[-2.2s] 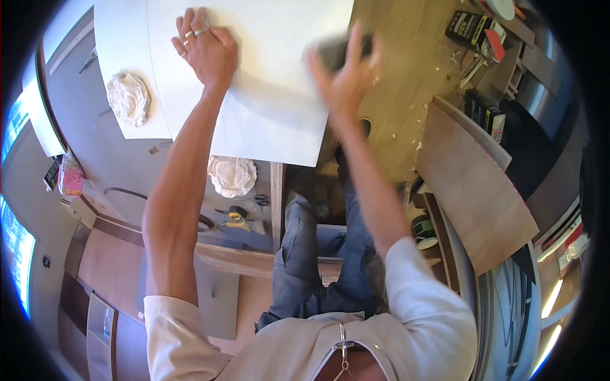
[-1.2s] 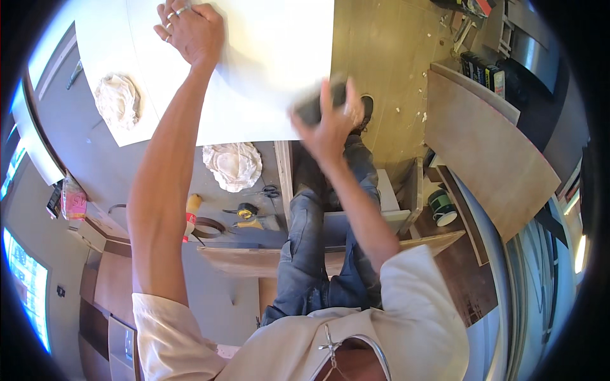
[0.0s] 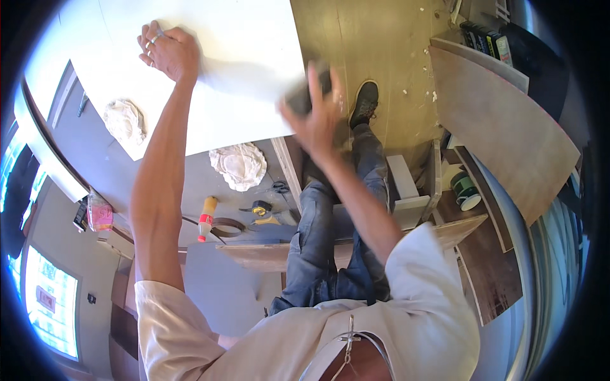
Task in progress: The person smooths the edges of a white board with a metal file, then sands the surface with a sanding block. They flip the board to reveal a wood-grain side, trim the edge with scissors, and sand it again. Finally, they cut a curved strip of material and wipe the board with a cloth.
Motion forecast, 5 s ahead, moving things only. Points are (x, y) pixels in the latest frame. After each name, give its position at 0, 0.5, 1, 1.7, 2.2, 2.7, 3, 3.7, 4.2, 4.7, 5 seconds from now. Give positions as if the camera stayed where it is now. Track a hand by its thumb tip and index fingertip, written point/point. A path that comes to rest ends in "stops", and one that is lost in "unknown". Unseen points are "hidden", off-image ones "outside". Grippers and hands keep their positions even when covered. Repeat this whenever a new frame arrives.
dark sanding block: (309, 92) (312, 100) (298, 83) hidden hidden hidden hidden hidden hidden hidden hidden
left hand: (170, 30)/(157, 21) (171, 33)/(157, 24) (172, 35)/(158, 25) (181, 37)/(164, 23) (184, 40)/(166, 24) (189, 48)/(169, 28) (189, 51)/(169, 33) outside/(157, 4) outside outside outside
right hand: (277, 107)/(311, 67) (289, 115)/(319, 78) (281, 108)/(304, 65) unknown

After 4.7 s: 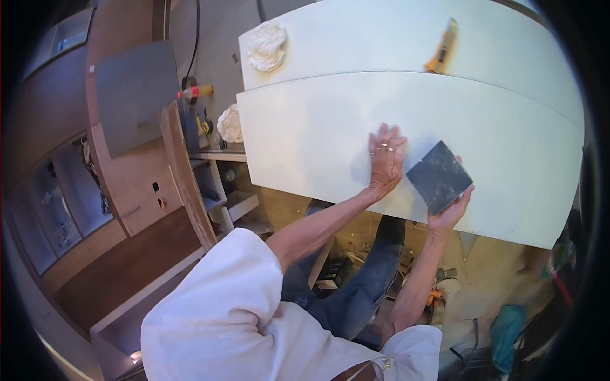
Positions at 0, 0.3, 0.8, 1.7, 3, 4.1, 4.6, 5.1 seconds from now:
dark sanding block: (439, 177) (381, 159) (227, 115) stops
left hand: (400, 152)/(400, 132) (357, 149)/(361, 141) (217, 118)/(221, 119) (355, 104)/(360, 93) (416, 127)/(428, 112) (417, 132)/(432, 115) (421, 112)/(426, 101) (329, 116)/(332, 108)
right hand: (475, 185)/(458, 159) (405, 152)/(399, 140) (397, 158)/(408, 141) (430, 182)/(450, 169) (485, 233)/(479, 234) (416, 263)/(411, 267) (512, 220)/(529, 221) (374, 177)/(385, 162)

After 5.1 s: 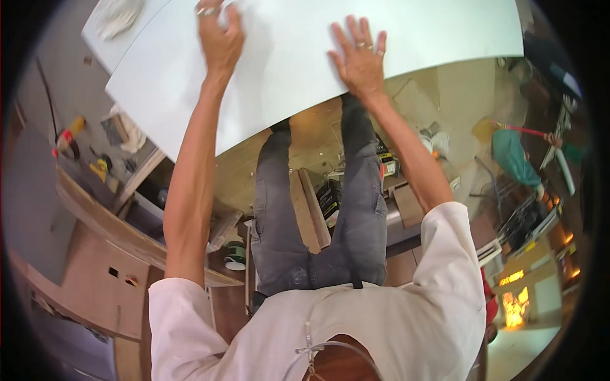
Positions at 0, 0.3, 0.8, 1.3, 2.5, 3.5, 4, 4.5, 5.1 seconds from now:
white board with wood-grain back: (305, 48) (305, 48) (305, 48) (305, 48) (305, 48) (305, 48) (305, 48) (305, 48) (331, 23)
orange utility knife: outside outside outside outside outside outside outside (91, 107) (91, 107)
round white cloth wad: (117, 16) (117, 16) (117, 16) (117, 16) (117, 16) (117, 16) (108, 30) (82, 76) (82, 76)
left hand: (233, 7)/outside (135, 169)/(129, 162) (185, 210)/(182, 201) (231, 212)/(233, 207) (208, 195)/(195, 178) (246, 207)/(248, 201) (202, 172)/(208, 165) (173, 162)/(179, 155) (169, 133)/(162, 123)
right hand: (329, 51)/(334, 25) (211, 144)/(190, 136) (194, 198)/(193, 185) (209, 104)/(197, 84) (198, 164)/(193, 172) outside (127, 13)/outside (127, 135)/(117, 122) (370, 79)/(377, 92)

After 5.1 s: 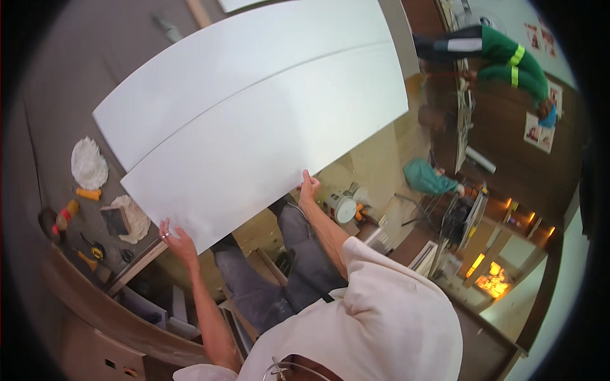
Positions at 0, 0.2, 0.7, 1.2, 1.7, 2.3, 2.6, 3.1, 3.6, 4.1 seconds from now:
white board with wood-grain back: (276, 138) (280, 137) (296, 126) (323, 121) (336, 54) (336, 45) (335, 55) (353, 54) (346, 44) (261, 72)
left hand: (176, 227)/(167, 219) (210, 210)/(202, 199) (280, 205)/(277, 189) (279, 206)/(291, 181) (242, 98)/(241, 73) (236, 66)/(219, 55) (248, 69)/(227, 55) (257, 70)/(240, 52) (235, 81)/(213, 71) (243, 144)/(226, 150)
right hand: (304, 171)/(309, 177) (303, 168)/(298, 172) (299, 170)/(290, 172) (325, 163)/(319, 169) (314, 87)/(313, 71) (321, 175)/(322, 167) (324, 195)/(323, 190) (359, 179)/(359, 175) (394, 41)/(397, 8) (348, 42)/(352, 30)

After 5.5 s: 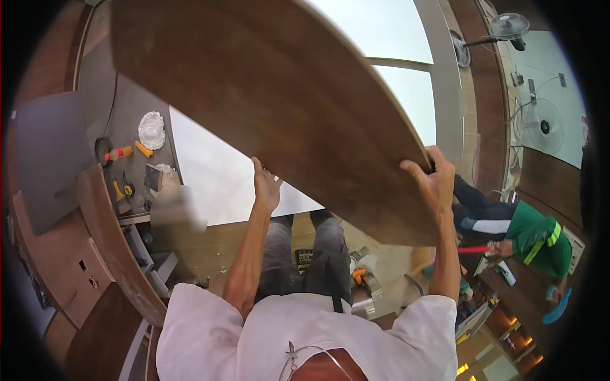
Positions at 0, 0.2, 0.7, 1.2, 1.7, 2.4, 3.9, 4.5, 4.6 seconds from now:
white board with wood-grain back: (300, 114) (312, 110) (315, 127) (307, 115) (315, 142) (314, 180) (315, 204) (320, 211) (320, 211)
left hand: (253, 156)/(268, 150) (253, 134)/(264, 128) (263, 120)/(265, 123) (257, 108)/(258, 115) (222, 93)/(217, 94) (268, 182)/(257, 171) (218, 231)/(213, 219) (204, 222)/(202, 215) (187, 218)/(185, 212)
right hand: (404, 163)/(420, 157) (397, 130)/(405, 132) (372, 136)/(374, 144) (355, 122)/(362, 137) (396, 112)/(403, 122) (326, 245)/(325, 250) (351, 238)/(352, 233) (291, 262)/(292, 259) (278, 264)/(278, 260)

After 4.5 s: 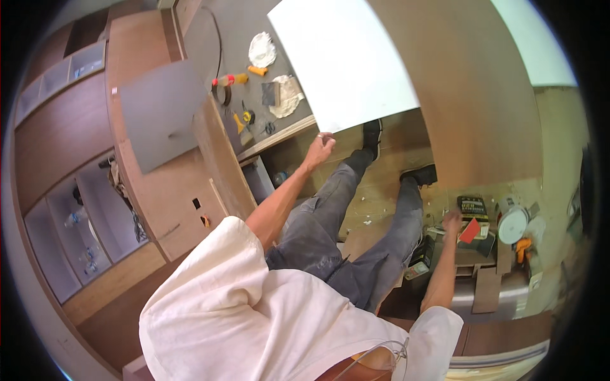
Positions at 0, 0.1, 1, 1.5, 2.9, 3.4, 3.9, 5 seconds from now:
black-handled scissors: (269, 127) (269, 127) (274, 137) (273, 108) (529, 161) (531, 159) (532, 156) (533, 153)
left hand: (333, 139)/(331, 134) (312, 139)/(311, 135) (269, 128)/(269, 133) (282, 107)/(281, 109) (546, 136)/(539, 120) (545, 134)/(538, 117) (545, 133)/(539, 114) (545, 131)/(540, 111)
right hand: (454, 212)/(455, 207) (437, 213)/(438, 209) (374, 180)/(377, 177) (340, 139)/(344, 129) (520, 152)/(530, 153) (523, 150)/(532, 151) (523, 148)/(534, 151) (526, 145)/(533, 151)

